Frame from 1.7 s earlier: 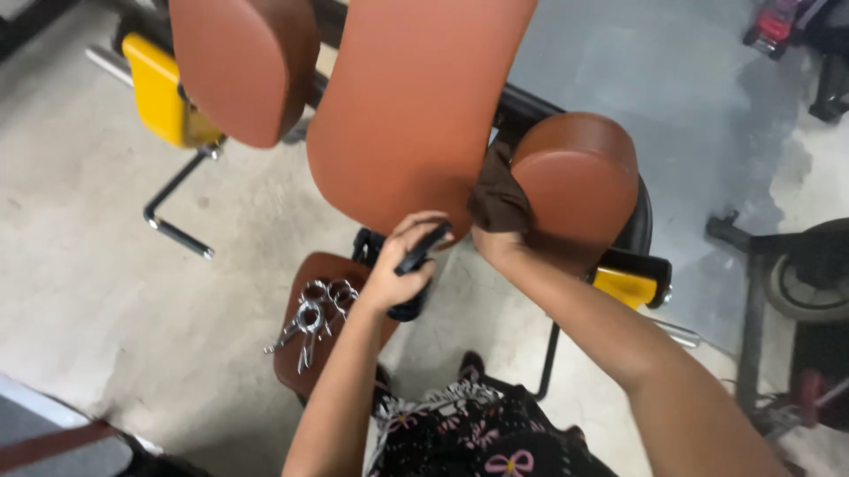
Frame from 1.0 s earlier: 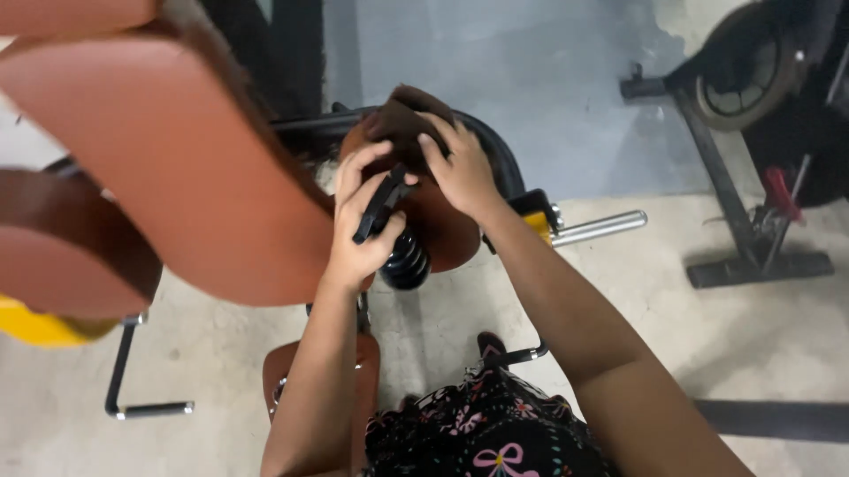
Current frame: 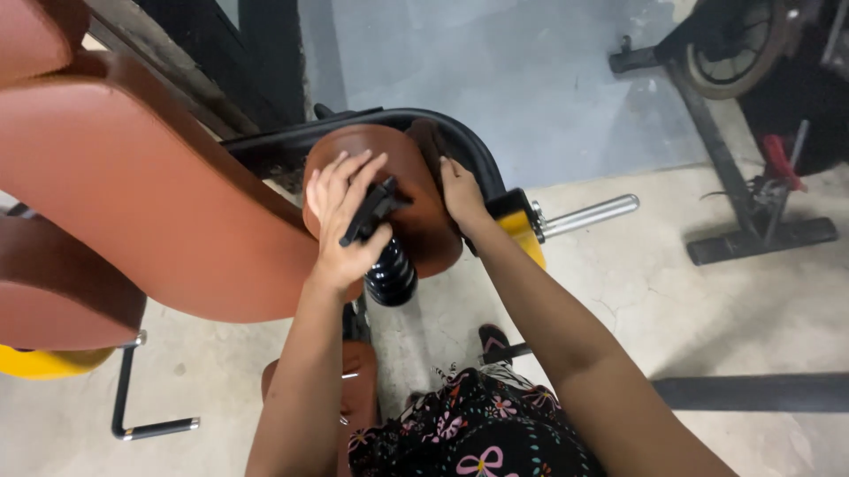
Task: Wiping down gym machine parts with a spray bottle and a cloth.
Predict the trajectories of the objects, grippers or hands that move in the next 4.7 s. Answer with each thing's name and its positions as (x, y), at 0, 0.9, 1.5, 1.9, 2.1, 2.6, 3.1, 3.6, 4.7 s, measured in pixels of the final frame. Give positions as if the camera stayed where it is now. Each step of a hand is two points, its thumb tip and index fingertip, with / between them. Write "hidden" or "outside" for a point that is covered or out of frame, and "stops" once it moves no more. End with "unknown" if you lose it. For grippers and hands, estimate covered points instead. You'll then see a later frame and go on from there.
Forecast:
black spray bottle: (385, 254) (323, 305) (343, 331) (320, 349) (321, 354) (337, 381) (403, 359) (477, 297) (560, 244)
dark brown cloth: (428, 148) (378, 175) (421, 263) (382, 212) (349, 192) (468, 269) (503, 218) (499, 220) (535, 250)
left hand: (386, 233)/(383, 162) (310, 282)/(301, 233) (341, 310)/(336, 275) (312, 333)/(309, 304) (315, 336)/(307, 304) (345, 360)/(343, 324) (416, 346)/(429, 311) (485, 288)/(503, 257) (558, 235)/(569, 209)
right hand: (445, 160)/(439, 162) (358, 218)/(344, 192) (408, 287)/(387, 272) (380, 245)/(365, 232) (337, 235)/(310, 218) (449, 294)/(434, 287) (519, 248)/(504, 222) (482, 269)/(480, 248) (541, 254)/(534, 247)

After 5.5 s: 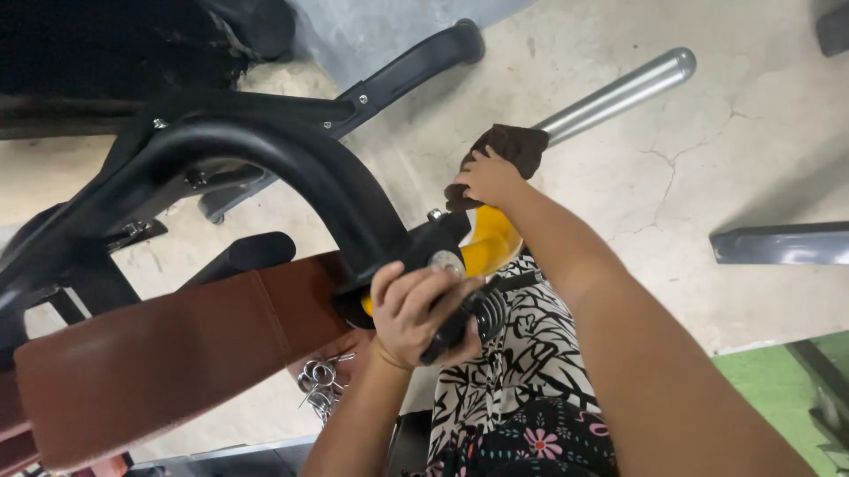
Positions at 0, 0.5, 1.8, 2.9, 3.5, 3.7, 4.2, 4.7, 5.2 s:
black spray bottle: (475, 318) (460, 323) (468, 346) (456, 330) (443, 364) (499, 413) (530, 384) (656, 378) (634, 361)
dark brown cloth: (501, 159) (520, 172) (504, 226) (488, 175) (530, 302) (562, 370) (597, 379) (728, 380) (723, 328)
left hand: (471, 319)/(476, 280) (459, 314)/(465, 283) (464, 320)/(454, 292) (457, 317)/(450, 288) (467, 349)/(462, 318) (502, 411)/(525, 401) (539, 404)/(562, 372) (654, 395)/(675, 348) (651, 375)/(673, 334)
right hand: (467, 199)/(458, 183) (483, 209)/(475, 189) (505, 214)/(512, 206) (490, 186)/(503, 164) (575, 307)/(541, 290) (605, 377)/(576, 344) (641, 401)/(608, 371) (780, 390)/(734, 363) (795, 338)/(732, 307)

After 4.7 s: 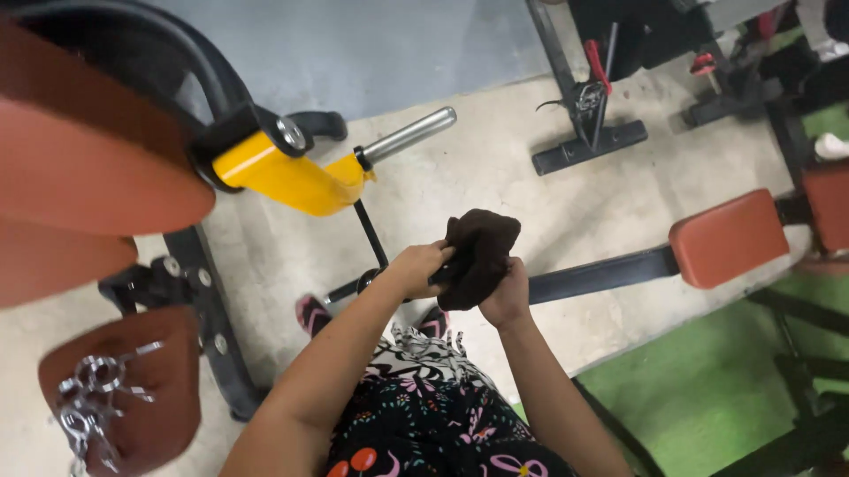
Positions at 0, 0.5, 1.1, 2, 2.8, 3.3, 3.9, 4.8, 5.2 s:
black spray bottle: (442, 274) (423, 239) (386, 176) (378, 135) (376, 141) (373, 193) (309, 376) outside outside
dark brown cloth: (478, 256) (473, 227) (485, 154) (395, 129) (425, 114) (410, 171) (331, 323) (226, 458) (126, 442)
left hand: (441, 288)/(451, 249) (434, 253)/(442, 215) (403, 177)/(405, 139) (394, 162)/(376, 141) (395, 157)/(369, 127) (390, 195)/(365, 165) (313, 356)/(286, 352) outside (127, 459)/outside
right hand: (502, 255)/(478, 241) (506, 225)/(476, 213) (509, 136)/(485, 132) (394, 152)/(370, 134) (427, 134)/(414, 109) (399, 156)/(398, 156) (327, 324)/(325, 323) (205, 451)/(214, 447) (94, 432)/(112, 435)

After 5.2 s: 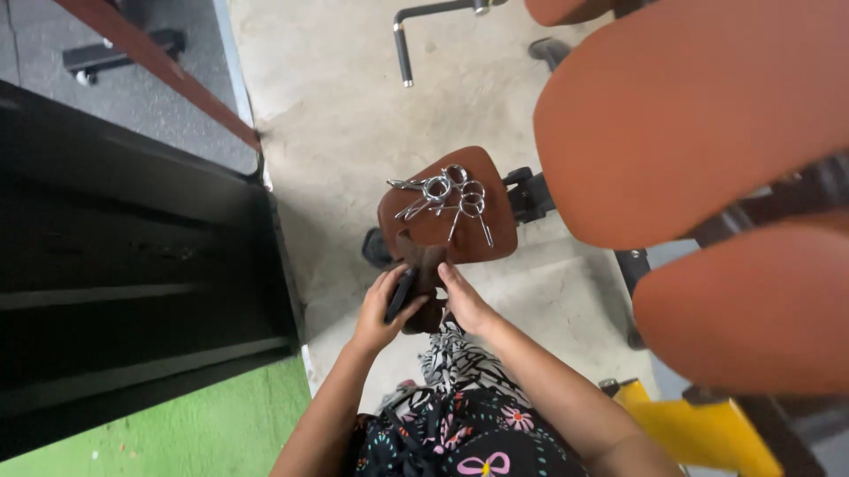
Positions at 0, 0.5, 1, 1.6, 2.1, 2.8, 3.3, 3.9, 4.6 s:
black spray bottle: (401, 297) (444, 243) (474, 244) (529, 221) (531, 200) (523, 210) stops
dark brown cloth: (424, 282) (477, 252) (489, 279) (542, 216) (543, 195) (543, 233) (543, 246) (455, 253) (291, 326)
chrome spring collar clip: (471, 208) (471, 208) (471, 208) (471, 208) (471, 208) (485, 177) (442, 181) (400, 229) (234, 299)
left hand: (422, 304)/(406, 268) (462, 250)/(459, 219) (508, 268)/(514, 222) (471, 243)/(471, 219) (475, 230)/(471, 215) (482, 190)/(480, 182) (429, 183)/(444, 180) (392, 227)/(403, 222) (217, 305)/(236, 293)
right hand: (444, 269)/(427, 261) (479, 245)/(481, 226) (469, 263)/(499, 248) (517, 229)/(550, 214) (518, 211)/(547, 194) (536, 238)/(560, 201) (549, 246)/(563, 221) (452, 253)/(475, 225) (251, 317)/(269, 313)

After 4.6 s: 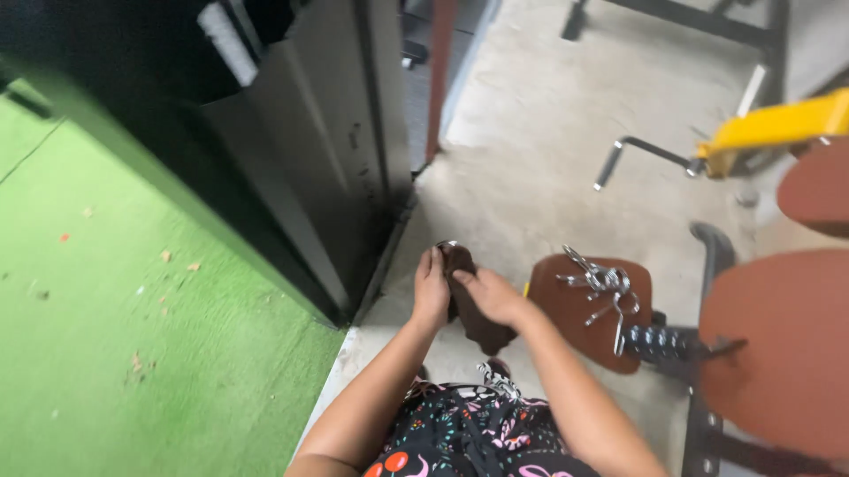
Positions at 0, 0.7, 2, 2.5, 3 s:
dark brown cloth: (475, 302) (489, 281) (554, 333) (530, 273) (614, 280)
chrome spring collar clip: (447, 253) (460, 237) (559, 272) (537, 236) (605, 240)
left hand: (436, 250)/(450, 251) (443, 226)/(457, 228) (546, 265)/(560, 268) (542, 251)/(526, 233) (624, 245)/(622, 237)
right hand: (459, 275)/(459, 281) (483, 277)/(492, 260) (586, 333)/(575, 316) (539, 271)/(547, 256) (609, 291)/(624, 275)

